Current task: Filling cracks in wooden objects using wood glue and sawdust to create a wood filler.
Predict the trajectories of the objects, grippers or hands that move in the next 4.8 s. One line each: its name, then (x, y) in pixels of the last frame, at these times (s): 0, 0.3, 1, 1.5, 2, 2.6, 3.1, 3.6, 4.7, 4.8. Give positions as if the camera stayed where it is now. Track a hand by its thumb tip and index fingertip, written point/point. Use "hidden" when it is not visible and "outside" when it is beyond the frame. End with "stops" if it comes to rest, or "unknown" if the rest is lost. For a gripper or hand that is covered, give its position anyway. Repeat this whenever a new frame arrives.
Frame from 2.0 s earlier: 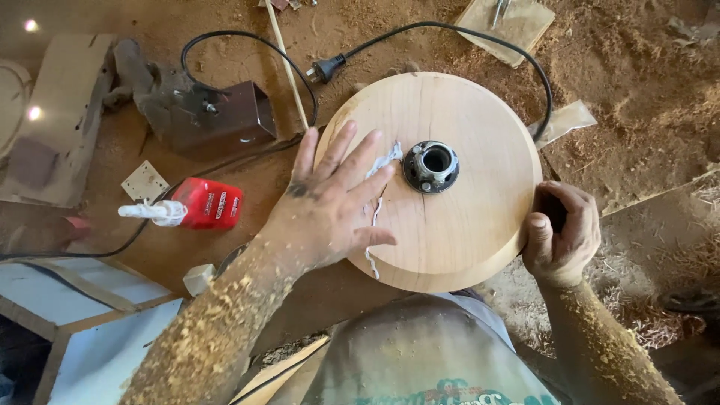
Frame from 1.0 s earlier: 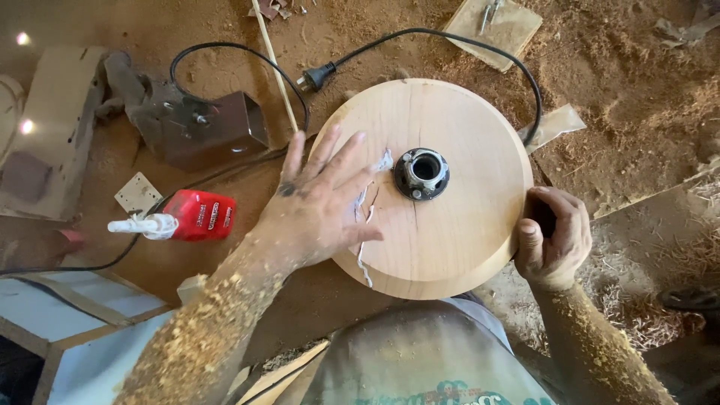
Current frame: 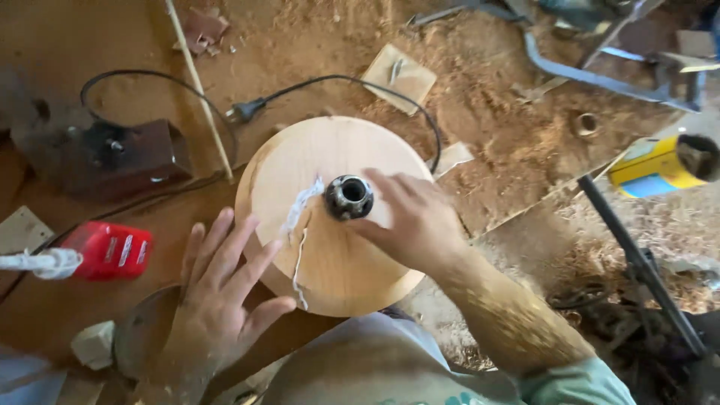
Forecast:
round wooden disc with metal faceplate: (341, 211) (335, 215) (466, 153) (448, 155) stops
left hand: (294, 305)/(278, 244) (276, 318)/(254, 268) (326, 269)/(299, 227) (394, 216)/(374, 175) (458, 182)/(444, 140) (454, 190)/(451, 147) (450, 189)/(449, 134) (450, 188)/(447, 145) (455, 208)/(454, 156) (459, 201)/(451, 159)
right hand: (347, 225)/(368, 172) (324, 196)/(357, 190) (457, 144)/(473, 131) (447, 151)/(459, 132) (541, 144)/(533, 132) (569, 139)/(551, 141) stops

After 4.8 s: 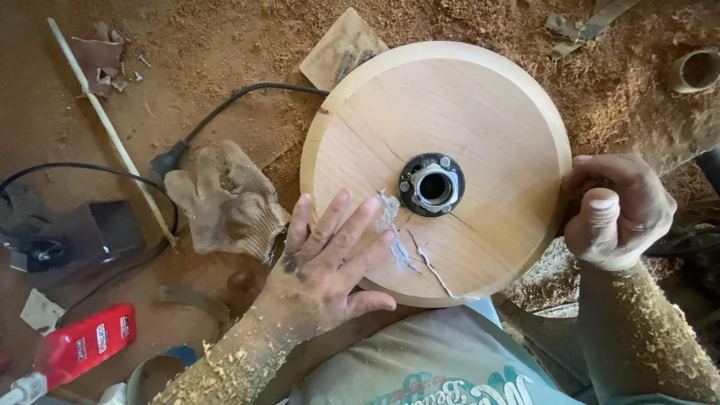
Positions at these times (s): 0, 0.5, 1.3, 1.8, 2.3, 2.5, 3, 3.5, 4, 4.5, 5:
left hand: (396, 309)/(393, 230) (396, 316)/(390, 237) (403, 326)/(400, 248) (428, 330)/(427, 248) (433, 337)/(432, 254) (429, 331)/(430, 248) (436, 345)/(438, 265) (441, 349)/(443, 272) (448, 367)/(451, 291) (457, 384)/(464, 303) (459, 374)/(464, 302)
right hand: (605, 189)/(575, 167) (607, 192)/(574, 171) (609, 193)/(579, 169) (608, 192)/(580, 168) (611, 194)/(581, 168) (610, 195)/(582, 167) (611, 196)/(582, 168) (608, 199)/(580, 171) (607, 203)/(581, 174) (611, 208)/(586, 178) (612, 213)/(587, 178)

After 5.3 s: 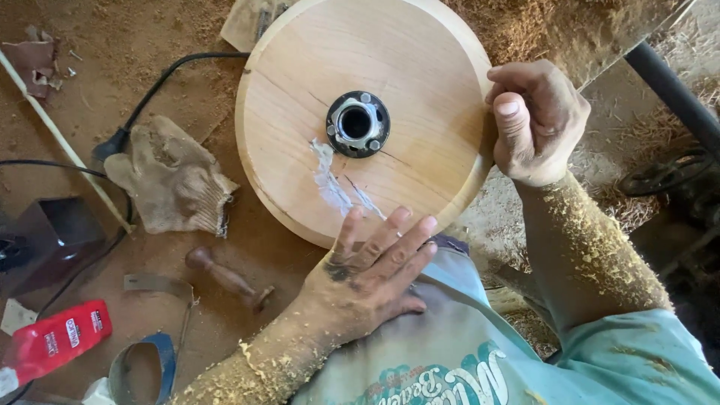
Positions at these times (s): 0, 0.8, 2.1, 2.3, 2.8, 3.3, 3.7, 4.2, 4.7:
left hand: (432, 309)/(437, 243) (422, 297)/(429, 233) (396, 283)/(399, 237) (403, 284)/(400, 242) (404, 281)/(401, 242) (399, 280)/(393, 220) (398, 286)/(392, 222) (382, 267)/(369, 193) (377, 260)/(363, 183)

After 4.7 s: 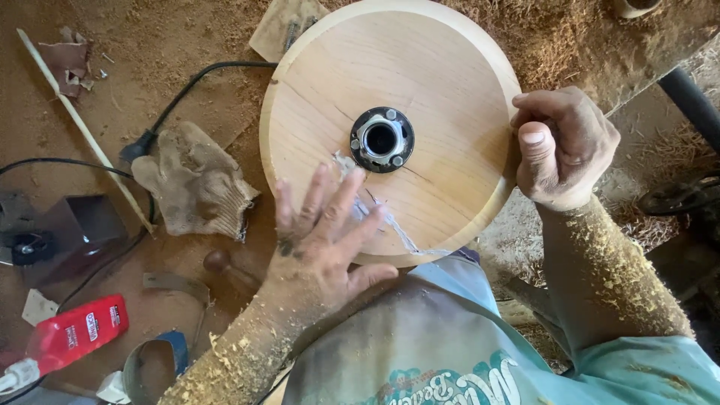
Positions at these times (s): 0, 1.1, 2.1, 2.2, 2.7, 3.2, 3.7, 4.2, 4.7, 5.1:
left hand: (396, 277)/(386, 200) (384, 288)/(368, 211) (375, 271)/(351, 195) (382, 282)/(356, 206) (376, 270)/(353, 192) (368, 247)/(346, 176) (363, 226)/(331, 151) (367, 230)/(337, 147) stops

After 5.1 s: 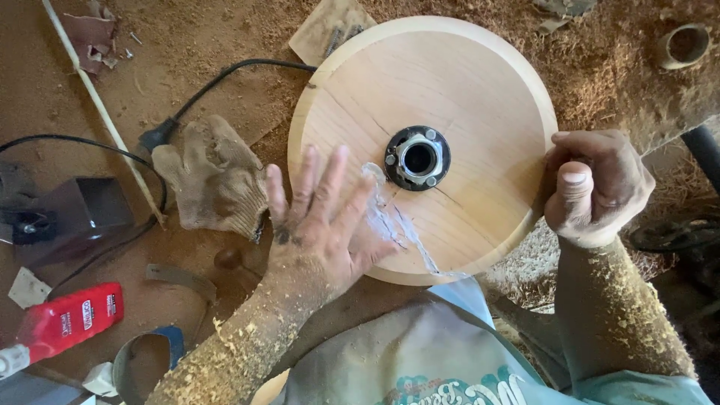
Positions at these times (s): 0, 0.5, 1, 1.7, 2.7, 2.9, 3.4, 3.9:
dusty beige knit work glove: (212, 178) (212, 178) (212, 178) (212, 178) (212, 178) (212, 178) (209, 187) (182, 198)
left hand: (399, 254)/(375, 169) (400, 300)/(387, 208) (403, 318)/(381, 234) (413, 319)/(392, 240) (345, 307)/(309, 242) (267, 266)/(213, 227) (256, 275)/(232, 246) (156, 288)/(147, 258)
right hand: (574, 166)/(556, 143) (580, 169)/(556, 146) (577, 172)/(553, 148) (579, 178)/(556, 153) (581, 184)/(552, 158) (586, 202)/(557, 181) (231, 276)/(194, 251) (134, 246)/(151, 248)

